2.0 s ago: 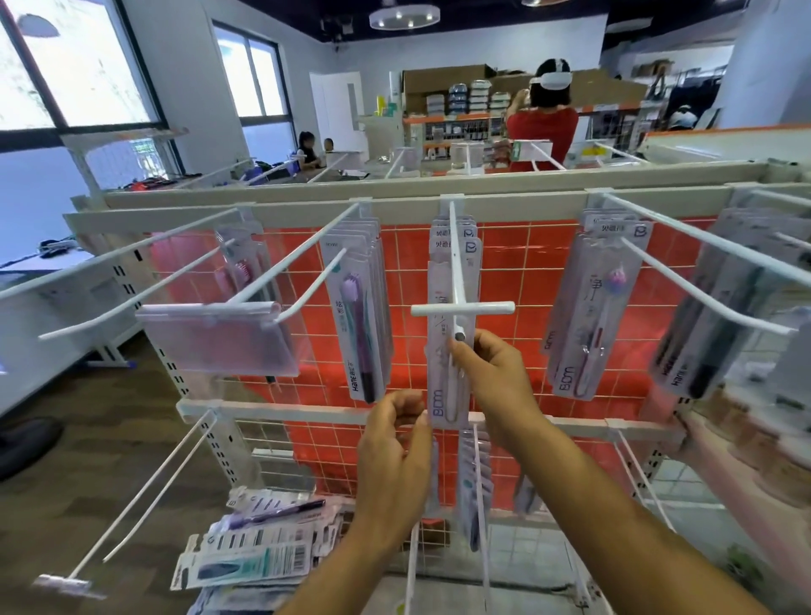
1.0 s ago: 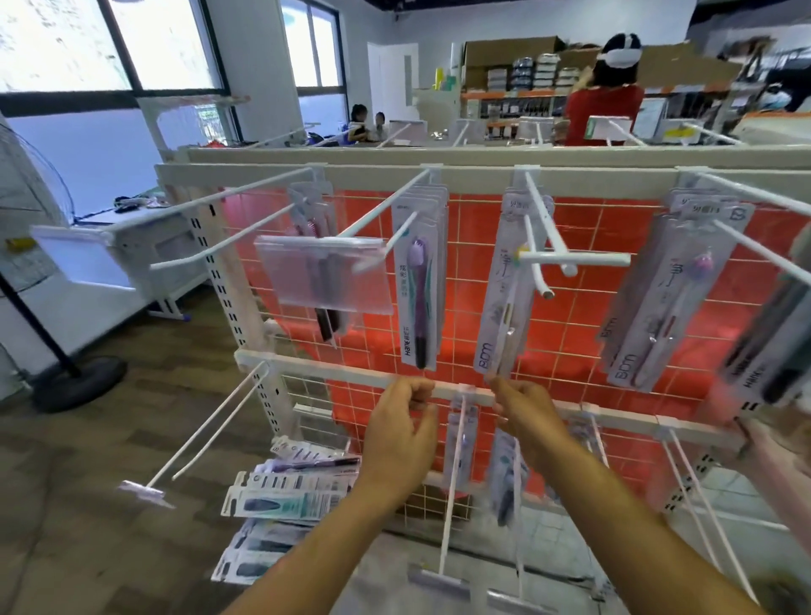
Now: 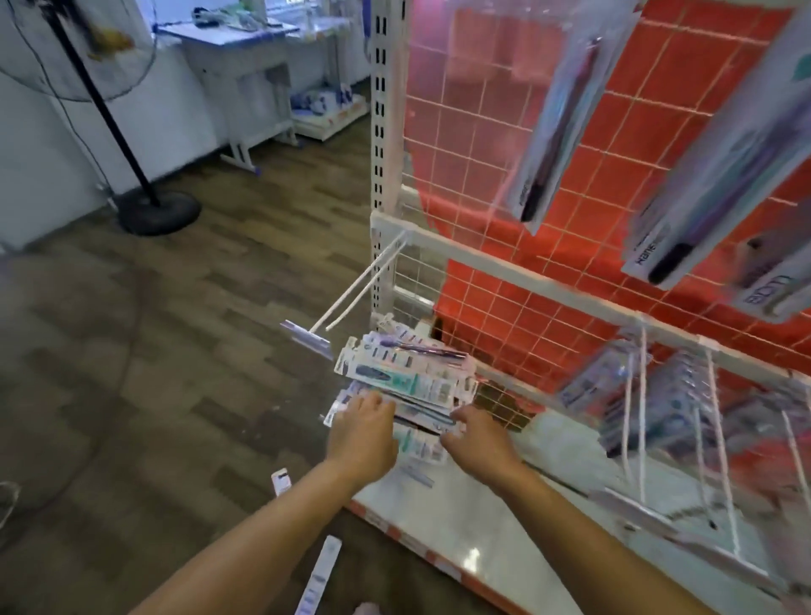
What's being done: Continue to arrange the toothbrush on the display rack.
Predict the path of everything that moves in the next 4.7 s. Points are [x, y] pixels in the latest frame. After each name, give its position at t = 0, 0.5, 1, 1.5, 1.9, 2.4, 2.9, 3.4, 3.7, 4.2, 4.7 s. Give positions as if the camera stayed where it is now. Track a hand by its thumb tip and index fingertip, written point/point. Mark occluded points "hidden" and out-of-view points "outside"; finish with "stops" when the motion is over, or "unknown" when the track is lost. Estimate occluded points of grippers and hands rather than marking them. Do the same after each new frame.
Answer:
blue Hane toothbrush pack: [399, 378] [399, 378] [399, 378] [392, 378] [390, 380] [385, 381] [398, 395] [464, 365] [502, 344] [534, 326] [586, 311]
blue Hane toothbrush pack: [405, 439] [405, 439] [405, 439] [384, 431] [383, 430] [381, 418] [395, 426] [444, 427] [460, 382] [486, 338] [529, 308]
left hand: [396, 432]/[395, 399] [377, 447]/[375, 428] [379, 436]/[382, 409] [371, 434]/[381, 412] [371, 436]/[381, 415] [364, 433]/[370, 420] [390, 413]/[391, 407] [440, 382]/[442, 356] [459, 356]/[436, 333] [488, 330]/[496, 325] [529, 310]/[541, 301]
right hand: [441, 430]/[450, 409] [420, 447]/[432, 424] [411, 404]/[421, 376] [411, 399]/[414, 368] [409, 400]/[414, 370] [403, 413]/[412, 381] [409, 430]/[407, 411] [444, 426]/[451, 391] [464, 396]/[474, 367] [516, 357]/[512, 340] [538, 353]/[560, 314]

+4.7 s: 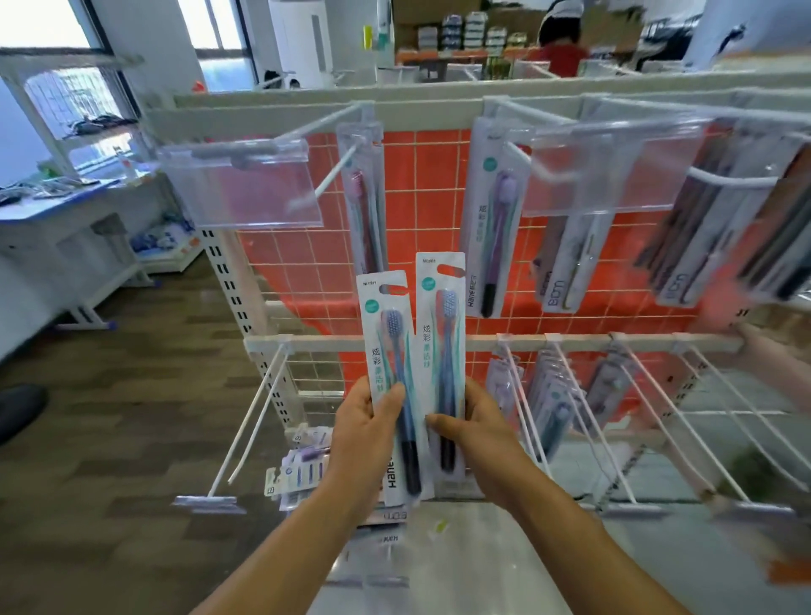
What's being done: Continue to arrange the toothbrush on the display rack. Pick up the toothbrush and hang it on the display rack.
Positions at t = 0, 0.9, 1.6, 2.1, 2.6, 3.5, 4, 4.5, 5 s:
blue Hane toothbrush pack: [442, 365] [620, 378] [765, 372] [738, 377] [662, 423] [576, 558] [637, 610] [622, 578] [582, 575]
blue Hane toothbrush pack: [393, 387] [562, 391] [689, 381] [669, 387] [603, 432] [513, 556] [553, 588] [563, 569] [542, 574]
left hand: [399, 385]/[406, 372] [572, 389]/[573, 372] [690, 372]/[705, 362] [666, 378]/[674, 365] [610, 437]/[606, 419] [533, 564]/[525, 537] [578, 604]/[569, 578] [582, 588]/[576, 564] [554, 590]/[560, 581]
right hand: [423, 416]/[426, 375] [596, 386]/[584, 365] [746, 371]/[719, 346] [690, 403]/[702, 360] [626, 446]/[623, 405] [560, 557]/[545, 527] [627, 590]/[599, 578] [606, 592]/[587, 558] [574, 590]/[555, 568]

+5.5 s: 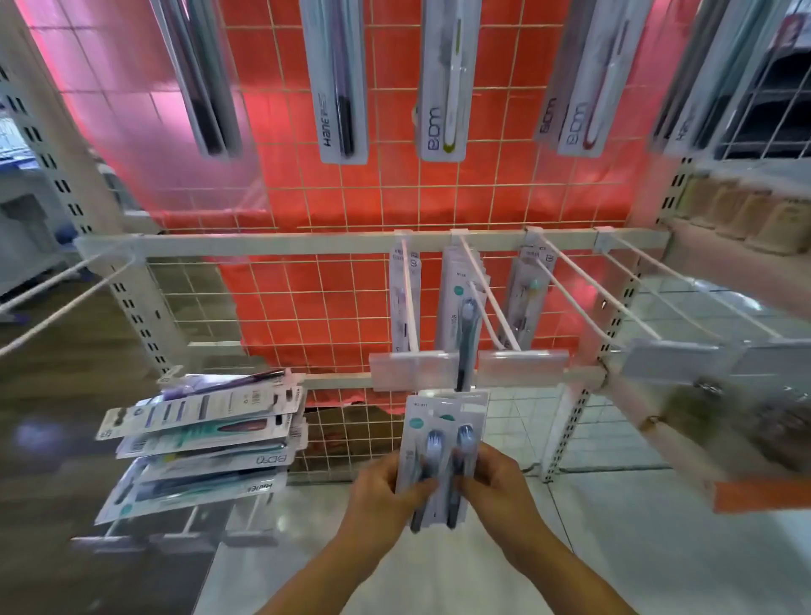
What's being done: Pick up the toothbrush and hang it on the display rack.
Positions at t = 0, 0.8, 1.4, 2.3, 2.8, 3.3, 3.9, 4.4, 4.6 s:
blue Hane toothbrush pack: [464, 457] [459, 532] outside outside [474, 554] [468, 443] [468, 451] stops
blue Hane toothbrush pack: [426, 462] [435, 422] [442, 436] [427, 442] [418, 449] [415, 459] [431, 438] [452, 438] [457, 436]
left hand: [439, 474]/[437, 467] [442, 431]/[449, 421] [450, 445]/[458, 430] [431, 455]/[444, 444] [421, 460]/[431, 444] [424, 471]/[432, 465] [437, 438]/[447, 443] [453, 437]/[472, 445] [447, 432]/[474, 436]
right hand: [451, 470]/[436, 457] [457, 425]/[456, 408] [466, 434]/[467, 423] [480, 414]/[481, 407] [475, 386]/[474, 383] [462, 345]/[467, 341] [485, 368]/[499, 360] [465, 427]/[455, 433] [470, 425]/[457, 431]

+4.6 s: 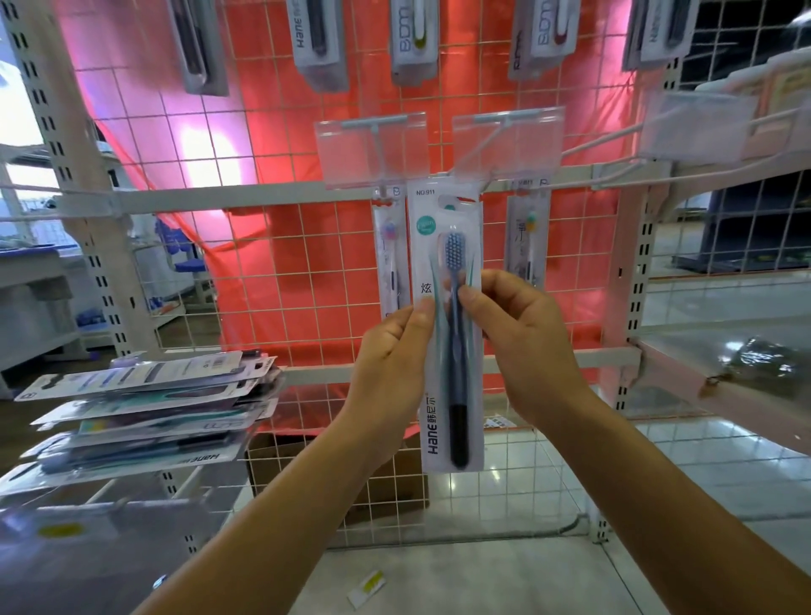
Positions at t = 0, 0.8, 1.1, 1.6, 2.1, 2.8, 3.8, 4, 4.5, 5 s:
blue Hane toothbrush pack: [449, 326] [486, 291] [490, 295] [475, 278] [456, 270] [466, 261] stops
left hand: [431, 296]/[468, 305] [472, 295]/[491, 294] [471, 301]/[491, 299] [440, 326]/[447, 309] [410, 343]/[420, 327] [387, 357]/[392, 351] [261, 364]/[261, 344] [217, 399]/[219, 375] [136, 447]/[124, 434] [91, 427]/[96, 419]
right hand: [460, 286]/[442, 287] [504, 252]/[484, 254] [504, 253]/[483, 257] [487, 255]/[474, 271] [470, 250]/[463, 267] [400, 348]/[400, 340] [254, 359]/[251, 350] [231, 386]/[237, 359] [205, 410]/[223, 379] [147, 385]/[181, 336]

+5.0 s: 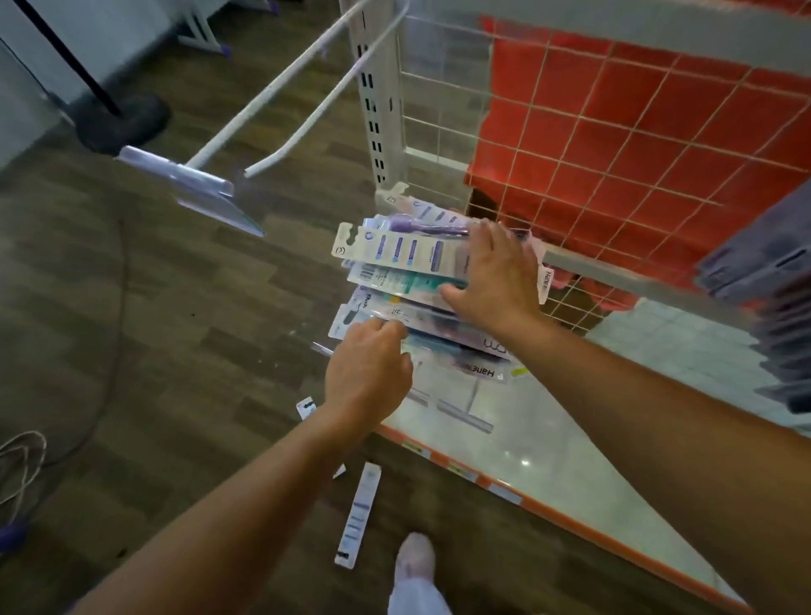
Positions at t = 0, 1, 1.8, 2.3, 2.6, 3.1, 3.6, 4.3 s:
purple Hane toothbrush pack: [441, 230] [441, 230] [422, 230] [449, 281] [482, 306] [600, 288] outside hidden
yellow BDM toothbrush pack: [424, 255] [414, 263] [413, 250] [480, 254] [517, 269] [787, 295] hidden hidden
left hand: [414, 342]/[407, 318] [421, 292]/[428, 299] [421, 312]/[433, 305] [435, 271]/[474, 292] [469, 281]/[504, 284] [637, 269]/[689, 279] unknown
right hand: [439, 285]/[467, 223] [409, 288]/[439, 241] [428, 267]/[443, 236] [442, 257]/[446, 242] [471, 288]/[460, 263] [747, 274]/[672, 197] unknown

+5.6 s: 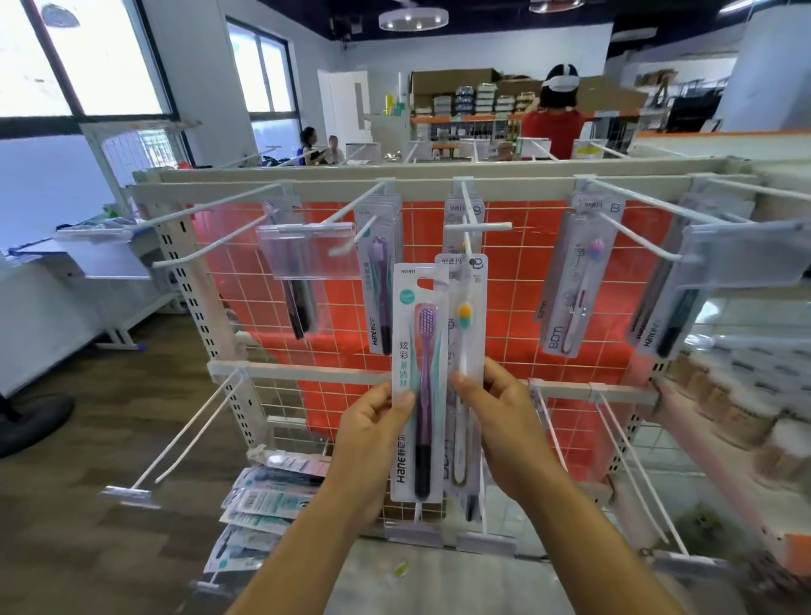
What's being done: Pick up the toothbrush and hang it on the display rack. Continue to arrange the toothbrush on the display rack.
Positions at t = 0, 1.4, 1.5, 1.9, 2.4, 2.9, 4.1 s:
purple Hane toothbrush pack: [419, 383] [348, 378] [353, 379] [351, 365] [344, 348] [340, 347] [336, 345]
yellow BDM toothbrush pack: [465, 374] [393, 372] [398, 372] [401, 359] stops
left hand: [412, 393]/[426, 379] [344, 379]/[351, 375] [347, 382]/[355, 379] [343, 371]/[354, 365] [336, 358]/[346, 359] [328, 358]/[343, 359] [327, 356]/[338, 349]
right hand: [451, 370]/[438, 354] [374, 369]/[366, 354] [377, 371]/[371, 355] [378, 361]/[373, 346] [388, 356]/[382, 346] stops

